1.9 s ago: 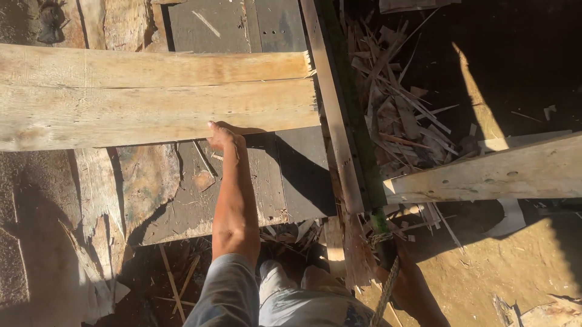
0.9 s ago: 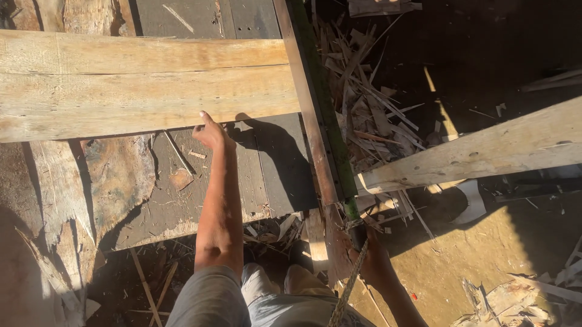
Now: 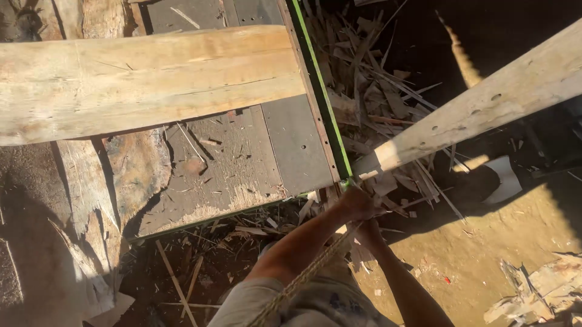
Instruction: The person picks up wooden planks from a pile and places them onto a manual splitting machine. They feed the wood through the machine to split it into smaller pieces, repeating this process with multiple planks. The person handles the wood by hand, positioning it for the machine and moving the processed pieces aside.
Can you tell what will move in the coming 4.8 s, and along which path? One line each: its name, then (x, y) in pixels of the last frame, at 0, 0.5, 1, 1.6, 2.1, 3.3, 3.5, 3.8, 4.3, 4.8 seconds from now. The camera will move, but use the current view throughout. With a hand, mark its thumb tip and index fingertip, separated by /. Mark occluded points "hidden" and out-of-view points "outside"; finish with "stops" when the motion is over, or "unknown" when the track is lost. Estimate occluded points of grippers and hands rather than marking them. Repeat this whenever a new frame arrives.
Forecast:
long pale cracked veneer sheet: (150, 84) (150, 84) (150, 84) (150, 84) (150, 84) (118, 119) (90, 134) (61, 184) (104, 198) (84, 207)
cutter blade lever with green handle: (318, 95) (319, 97) (322, 104) (313, 108) (303, 87) (306, 79) (305, 86) (295, 83) stops
left hand: (388, 214)/(375, 197) (419, 219)/(378, 212) (440, 215)/(396, 210) (415, 219)/(411, 197) (409, 217)/(379, 212) (160, 133)/(157, 137) (137, 145)/(137, 148) (89, 208)/(90, 212) (132, 212)/(134, 213) (93, 245)/(95, 238)
right hand: (350, 220)/(354, 211) (369, 236)/(369, 226) (374, 239)/(380, 234) (365, 237)/(368, 233) (359, 230)/(361, 235) (377, 207)/(390, 209) (371, 205)/(391, 203) (282, 198)/(294, 181) (252, 174)/(262, 147) (249, 189)/(252, 181)

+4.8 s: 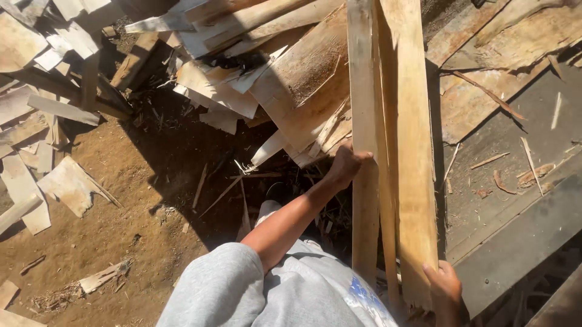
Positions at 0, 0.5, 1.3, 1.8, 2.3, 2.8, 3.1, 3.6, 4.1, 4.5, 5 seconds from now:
long pale cracked veneer sheet: (389, 127) (288, 27) outside stops
dark rough veneer sheet: (314, 64) (314, 64) (314, 64) (314, 64) (314, 64) (314, 64) (314, 64) (314, 64) (314, 64) (410, 46) (425, 50)
left hand: (371, 154)/(370, 149) outside (294, 102)/(296, 92) (319, 132)/(328, 121) (309, 131)/(309, 105) (290, 161)/(311, 125) (299, 156)/(318, 128) (304, 155)/(318, 125) (319, 162)/(334, 137) (313, 121)/(313, 92) (309, 138)/(308, 102)
right hand: (427, 264)/(428, 261) (361, 143)/(364, 135) (327, 170)/(328, 167) (329, 182)/(330, 181) (324, 174)/(336, 169) (333, 156)/(339, 154) (338, 154)/(350, 163) (340, 157)/(349, 170) (375, 152)/(395, 154) (361, 122)/(381, 122) (382, 119)/(387, 114)

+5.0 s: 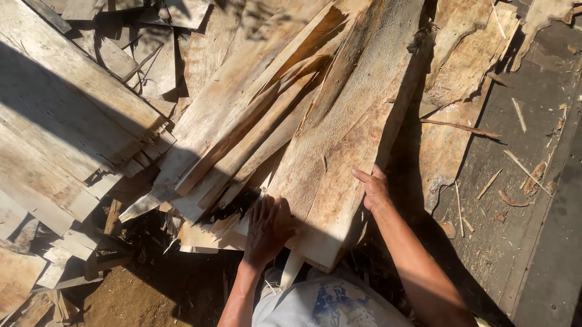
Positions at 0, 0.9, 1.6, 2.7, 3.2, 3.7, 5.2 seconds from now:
dark rough veneer sheet: (359, 109) (317, 107) (379, 101) stops
wide pale veneer sheet with slits: (250, 104) (250, 104) (250, 104) (249, 66) (274, 108) (335, 151) (501, 247)
left hand: (296, 231)/(278, 199) (219, 216)/(218, 200) (254, 208)/(248, 176) (188, 169)/(182, 169) (239, 201)/(211, 177) (230, 247)/(207, 233) (402, 320)/(403, 304)
right hand: (353, 172)/(355, 163) (250, 103)/(258, 100) (369, 188)/(391, 169) (252, 131)/(241, 121) (305, 180)/(313, 167) (390, 247)/(394, 214) outside

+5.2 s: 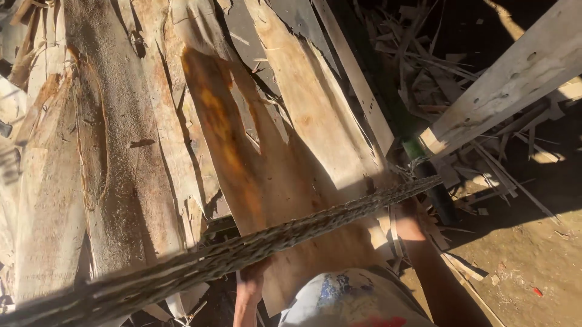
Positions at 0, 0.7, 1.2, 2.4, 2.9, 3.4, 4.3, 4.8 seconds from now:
wide pale veneer sheet with slits: (282, 150) (299, 132) (299, 132) (292, 136) (294, 126) (298, 120) (304, 121) (287, 131)
left hand: (272, 259)/(267, 248) (294, 232)/(293, 228) (273, 186)/(277, 189) (285, 133)/(281, 120) (251, 129)/(228, 124) (278, 195)/(273, 192) (282, 186)/(280, 183) (278, 192)/(275, 187)
right hand: (390, 189)/(381, 188) (409, 161)/(403, 163) (372, 171)/(368, 171) (356, 173)/(354, 176) (355, 168)/(357, 172) (393, 153)/(383, 151) (383, 152)/(378, 145) (328, 146)/(326, 132)

